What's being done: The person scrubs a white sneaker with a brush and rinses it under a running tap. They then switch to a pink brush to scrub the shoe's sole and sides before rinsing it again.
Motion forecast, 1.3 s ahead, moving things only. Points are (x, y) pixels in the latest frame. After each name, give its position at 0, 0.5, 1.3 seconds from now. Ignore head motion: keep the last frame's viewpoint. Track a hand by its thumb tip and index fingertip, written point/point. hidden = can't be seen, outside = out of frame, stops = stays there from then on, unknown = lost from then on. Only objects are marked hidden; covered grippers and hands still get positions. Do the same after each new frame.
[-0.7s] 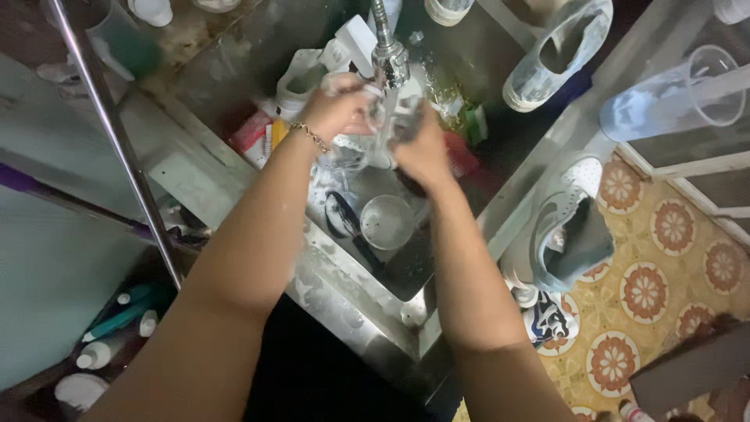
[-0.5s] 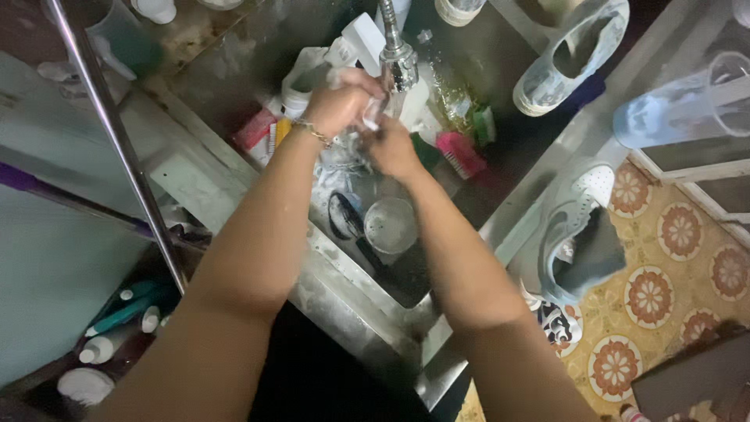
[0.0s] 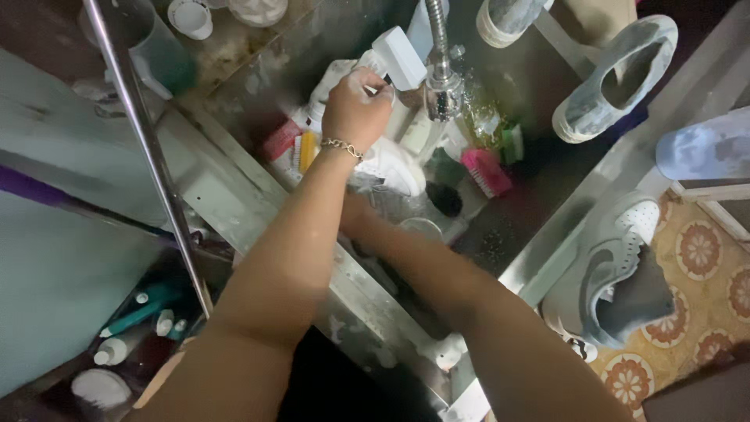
white shoelace bundle: (373, 90) (397, 136) (450, 131)
left hand: (385, 90)/(388, 91) (404, 87)/(395, 100) (446, 117)/(458, 99)
right hand: (326, 202)/(324, 194) (395, 143)/(396, 125) (462, 140)/(466, 134)

